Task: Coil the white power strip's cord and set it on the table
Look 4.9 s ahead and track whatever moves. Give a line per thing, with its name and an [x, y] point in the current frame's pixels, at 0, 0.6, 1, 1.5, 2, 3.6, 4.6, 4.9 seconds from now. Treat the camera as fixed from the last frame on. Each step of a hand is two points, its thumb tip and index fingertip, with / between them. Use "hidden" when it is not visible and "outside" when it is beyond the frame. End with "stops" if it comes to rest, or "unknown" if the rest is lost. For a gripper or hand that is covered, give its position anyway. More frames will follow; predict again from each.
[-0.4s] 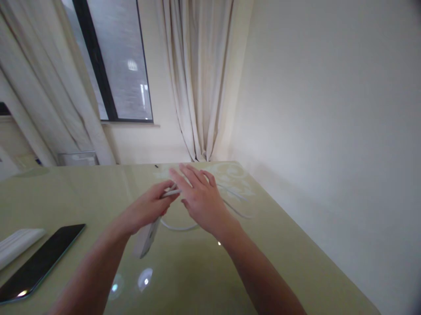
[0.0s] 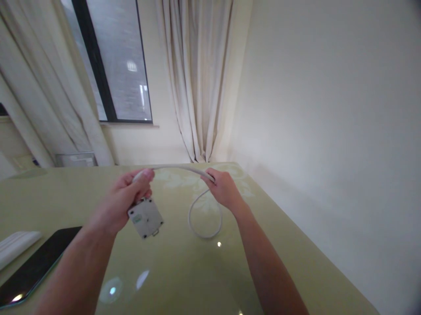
white power strip with cord: [146, 218] [120, 201] [120, 212] [151, 235] [188, 222] [208, 285] [185, 252] [189, 247]
left hand: [154, 170]/[148, 184] [94, 171]/[97, 174] [119, 167]/[120, 173] [169, 175]/[158, 203] [173, 172]/[171, 179] unknown
right hand: [203, 177]/[202, 180] [232, 173]/[231, 174] [238, 160]/[234, 170] [189, 192]/[184, 159] [176, 203]/[177, 198] [239, 166]/[247, 161] [225, 180]/[237, 170] [216, 203]/[226, 195]

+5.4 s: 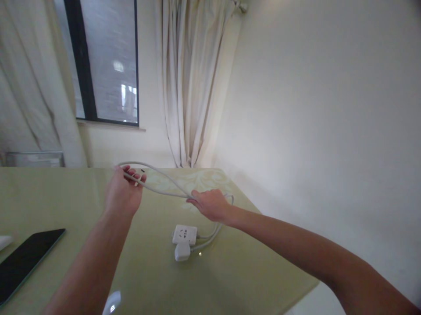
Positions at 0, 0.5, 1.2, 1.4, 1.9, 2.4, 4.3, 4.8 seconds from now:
white power strip with cord: [185, 234] [186, 233] [186, 233] [186, 233] [185, 231] [184, 233] [147, 197] [200, 246]
left hand: [119, 166]/[128, 167] [104, 154]/[108, 179] [142, 161]/[140, 182] [141, 159]/[138, 177] [113, 164]/[119, 167] [144, 162]/[138, 162] [121, 169]/[118, 176] unknown
right hand: [187, 202]/[194, 197] [188, 210]/[196, 205] [183, 216]/[190, 212] [184, 211]/[191, 211] [189, 214]/[198, 215] [189, 182]/[200, 193] [265, 170]/[259, 181] [191, 205]/[202, 209]

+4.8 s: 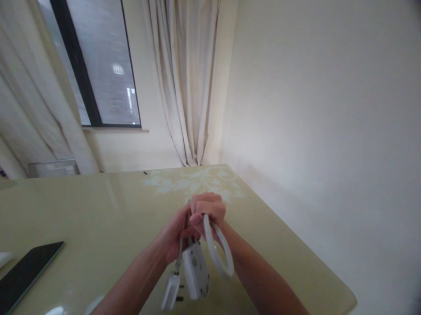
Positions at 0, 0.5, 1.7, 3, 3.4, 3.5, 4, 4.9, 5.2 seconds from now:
white power strip with cord: [196, 270] [185, 261] [182, 209] [197, 198] [152, 178] [152, 177] [129, 175] [136, 174] [135, 176]
right hand: [183, 218]/[200, 219] [152, 259]/[156, 252] unknown

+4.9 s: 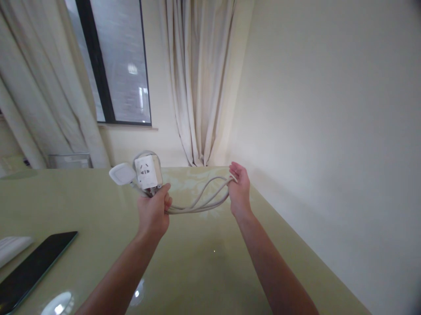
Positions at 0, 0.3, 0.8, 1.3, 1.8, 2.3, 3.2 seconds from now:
white power strip with cord: [148, 171] [148, 173] [186, 191] [190, 194] [174, 178] [149, 185] [180, 182]
left hand: [174, 184]/[157, 191] [171, 184]/[157, 193] [190, 199]/[186, 194] unknown
right hand: [228, 179]/[229, 165] [228, 199]/[206, 185] [186, 195]/[192, 191] [188, 207]/[190, 174] [193, 187]/[199, 184] [195, 186]/[193, 195] [198, 184]/[204, 192]

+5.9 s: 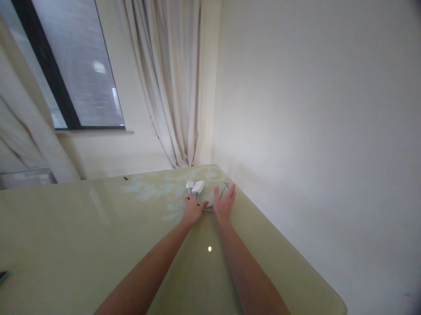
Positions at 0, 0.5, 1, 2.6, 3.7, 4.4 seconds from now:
white power strip with cord: [198, 187] [199, 186] [198, 185] hidden [172, 149] [185, 156]
left hand: [204, 202]/[195, 197] [192, 221]/[186, 211] [177, 243]/[180, 235] [178, 240]/[164, 250] [165, 194]/[184, 199] [114, 180]/[79, 174]
right hand: [217, 187]/[233, 184] [200, 197]/[202, 192] [193, 202]/[193, 193] unknown

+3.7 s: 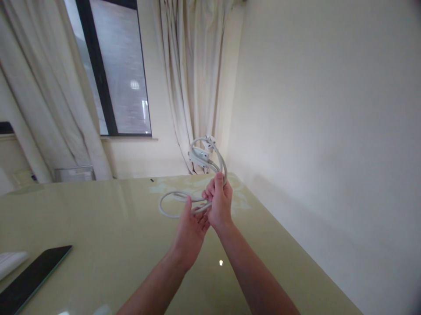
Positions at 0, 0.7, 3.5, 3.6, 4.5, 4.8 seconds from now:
white power strip with cord: [200, 157] [210, 163] [278, 146] [312, 125] [213, 147] [186, 173]
left hand: [191, 196]/[207, 203] [152, 180]/[127, 173] [135, 162]/[135, 167] [115, 153]/[116, 157] [160, 181]/[158, 167] [181, 189]/[181, 176]
right hand: [219, 171]/[215, 188] [206, 175]/[209, 183] [274, 148]/[264, 155] unknown

